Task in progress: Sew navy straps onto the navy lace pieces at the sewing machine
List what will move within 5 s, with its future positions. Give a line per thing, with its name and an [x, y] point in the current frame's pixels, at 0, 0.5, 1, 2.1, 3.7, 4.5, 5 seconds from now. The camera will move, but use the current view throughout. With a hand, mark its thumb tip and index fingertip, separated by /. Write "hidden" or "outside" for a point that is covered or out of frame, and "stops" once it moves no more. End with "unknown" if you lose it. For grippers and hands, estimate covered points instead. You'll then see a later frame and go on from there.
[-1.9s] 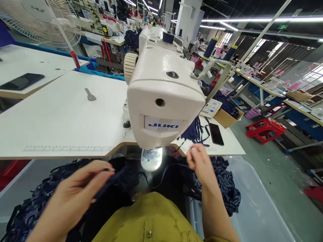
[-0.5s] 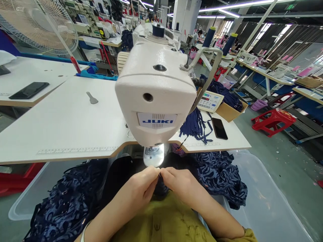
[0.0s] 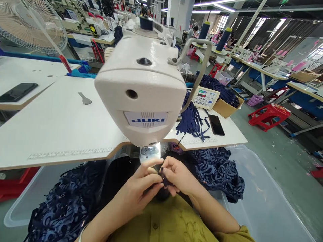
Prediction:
navy lace garment piece: [163, 194] [164, 184] [160, 185] [153, 173] [152, 155] [149, 154] [157, 154]
navy strap with slider: [164, 177] [161, 173] [173, 168] [153, 156] hidden hidden hidden
left hand: [157, 183]/[162, 186] [155, 175]/[151, 177] [156, 176]/[158, 176] [141, 169]/[142, 161] [151, 165]/[155, 155] [152, 163]/[156, 153] [150, 164]/[153, 153]
right hand: [160, 168]/[162, 171] [167, 163]/[167, 160] [162, 174]/[164, 174] [155, 157]/[155, 155] unknown

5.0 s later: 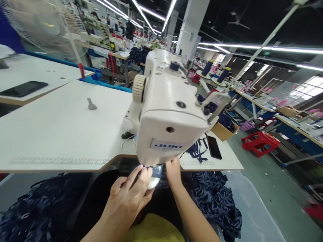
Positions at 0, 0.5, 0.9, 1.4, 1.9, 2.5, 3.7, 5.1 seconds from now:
navy lace garment piece: [157, 172] [156, 188] [177, 196] [160, 206] [160, 197] [151, 226] [158, 184] [157, 188]
left hand: [151, 184]/[155, 172] [149, 185]/[159, 175] [142, 211]/[145, 214] [147, 201]/[150, 201] [155, 199]/[156, 197] [154, 222]/[154, 202] [144, 181]/[156, 170] [141, 182]/[154, 170]

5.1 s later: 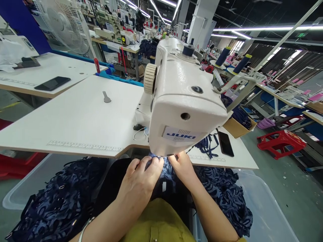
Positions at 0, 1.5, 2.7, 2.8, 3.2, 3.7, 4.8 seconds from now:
navy lace garment piece: [166, 177] [163, 175] [164, 174] [166, 175] [177, 206] [171, 201] [161, 187]
navy strap with slider: hidden hidden hidden hidden hidden [205, 138] [184, 151]
left hand: [151, 171]/[163, 161] [158, 176]/[166, 163] [153, 182]/[166, 165] [154, 182]/[166, 165] [174, 199]/[178, 174] [166, 181]/[171, 183] [165, 178]/[168, 170]
right hand: [171, 154]/[172, 157] [171, 155]/[169, 153] [173, 159]/[167, 174] [175, 161]/[169, 175] [183, 190]/[183, 196] [203, 130]/[203, 131] [179, 153]/[172, 155]

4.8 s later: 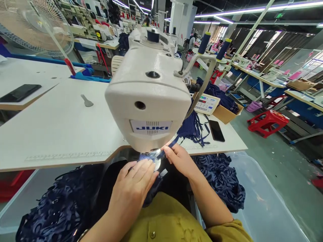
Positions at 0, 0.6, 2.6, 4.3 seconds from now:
left hand: [155, 174]/[157, 165] [149, 174]/[155, 166] [156, 165]/[158, 156] [154, 169]/[154, 157]
right hand: [167, 147]/[161, 150] [158, 157]/[158, 151] [156, 144]/[153, 140] unknown

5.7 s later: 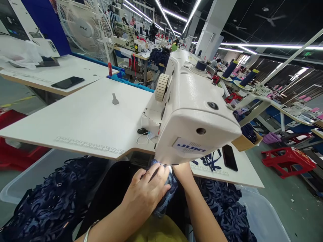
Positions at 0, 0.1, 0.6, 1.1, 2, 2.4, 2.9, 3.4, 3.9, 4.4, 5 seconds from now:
navy lace garment piece: [168, 190] [167, 190] [165, 198] [171, 214] [167, 189] [169, 188] [172, 185] [177, 185] [163, 175] [161, 170] [162, 170]
left hand: [169, 183]/[171, 170] [168, 182]/[171, 170] [167, 184]/[171, 170] [171, 200]/[171, 199] [165, 183]/[174, 171] [167, 182]/[172, 171] [165, 181]/[170, 169] [181, 207]/[172, 172] [149, 181]/[158, 170] [152, 185]/[167, 176] [151, 183]/[167, 173]
right hand: [170, 155]/[165, 147] [172, 156]/[167, 151] [173, 180]/[171, 186] [176, 195]/[171, 198] [173, 167]/[174, 167] [173, 166]/[174, 166] [189, 176]/[188, 176] [199, 178]/[199, 179] [180, 176]/[180, 171] [177, 173]/[172, 164] [175, 164]/[167, 168]

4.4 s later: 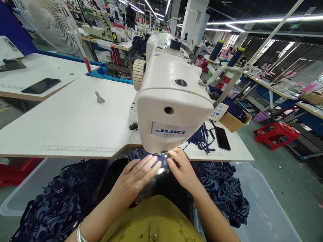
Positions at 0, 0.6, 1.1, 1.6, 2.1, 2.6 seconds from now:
navy lace garment piece: [154, 160] [155, 160] [151, 159] [152, 160] [154, 160] [150, 178]
left hand: [147, 175]/[161, 165] [146, 173]/[160, 163] [147, 173]/[160, 161] [145, 174]/[157, 162] [148, 174]/[159, 162] [155, 200]/[161, 179]
right hand: [170, 160]/[164, 153] [167, 153]/[160, 157] [166, 152]/[160, 155] [165, 153]/[160, 157] [167, 152]/[162, 153] [161, 186]/[167, 191]

